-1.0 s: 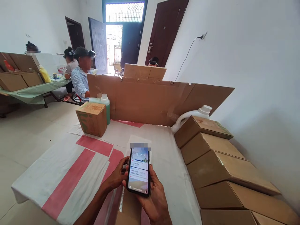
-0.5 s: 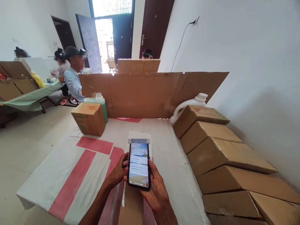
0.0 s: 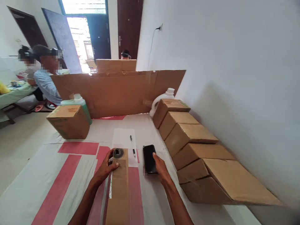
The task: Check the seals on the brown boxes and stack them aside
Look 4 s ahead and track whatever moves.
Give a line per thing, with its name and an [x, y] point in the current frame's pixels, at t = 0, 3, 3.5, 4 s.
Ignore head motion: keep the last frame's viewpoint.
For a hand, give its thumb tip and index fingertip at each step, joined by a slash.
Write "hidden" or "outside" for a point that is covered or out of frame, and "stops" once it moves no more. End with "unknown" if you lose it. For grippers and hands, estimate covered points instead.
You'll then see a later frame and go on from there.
narrow brown box with white label: [118, 186] [62, 133] stops
taped brown box with torn corner: [220, 183] [220, 183] [165, 168] [132, 159]
left hand: [119, 161]/[118, 148] [99, 163]/[86, 154] [213, 218]/[188, 176] [126, 199]/[115, 171]
right hand: [154, 149]/[150, 154] [130, 178]/[128, 170] unknown

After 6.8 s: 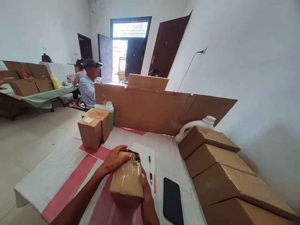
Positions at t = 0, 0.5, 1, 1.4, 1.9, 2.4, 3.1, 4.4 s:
black and clear pen: [150, 169] [150, 169] [150, 169] [150, 169] [150, 169] [150, 165] [163, 174] [152, 161]
taped brown box with torn corner: [127, 179] [123, 190] [123, 187] [124, 187] [126, 183] stops
left hand: [130, 154]/[128, 148] [130, 172]/[129, 162] [130, 169]/[129, 161] [131, 168]/[131, 159] [131, 163]/[132, 158] [125, 159]/[130, 156] [125, 161]/[131, 160] [125, 161]/[130, 159]
right hand: [143, 177]/[140, 163] [138, 195]/[142, 170] [138, 177]/[137, 164] [140, 174]/[139, 164] [146, 169]/[140, 163] [151, 174]/[153, 179] [138, 164]/[138, 167] [150, 173]/[152, 176]

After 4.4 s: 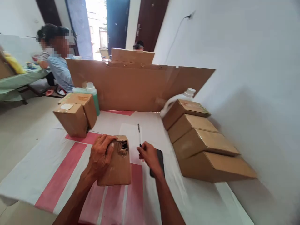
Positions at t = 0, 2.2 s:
taped brown box with torn corner: [116, 162] [108, 164]
left hand: [112, 143]/[118, 140] [113, 146]/[119, 147]

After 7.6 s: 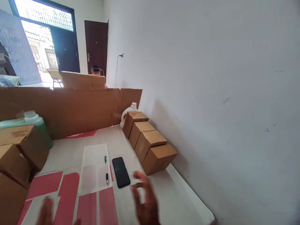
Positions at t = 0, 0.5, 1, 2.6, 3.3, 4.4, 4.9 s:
flat brown box with dark ring mark: [159, 159] [163, 156] [105, 186] [78, 184] [80, 201] [79, 219] [91, 209]
right hand: [134, 186]/[134, 173] [176, 158]/[168, 153] [118, 188]/[119, 172] [105, 175]/[99, 173] [98, 173]/[99, 177] [106, 175]/[107, 175] [90, 174]/[91, 176]

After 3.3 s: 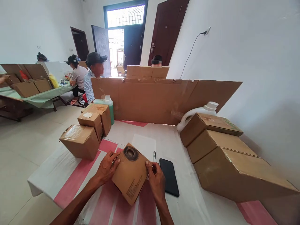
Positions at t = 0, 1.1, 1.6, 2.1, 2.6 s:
black and clear pen: [155, 157] [155, 159] [150, 163] [146, 162] [157, 148]
flat brown box with dark ring mark: [130, 173] [127, 184] [136, 186] [139, 184] [140, 180]
left hand: [119, 160]/[122, 153] [119, 173]/[115, 158] [130, 177]/[127, 157] [130, 179]/[128, 157] [130, 172]/[126, 156]
right hand: [147, 161]/[146, 165] [152, 168]/[153, 169] [140, 157]/[140, 160] [134, 160]/[135, 164] [151, 149]/[153, 152]

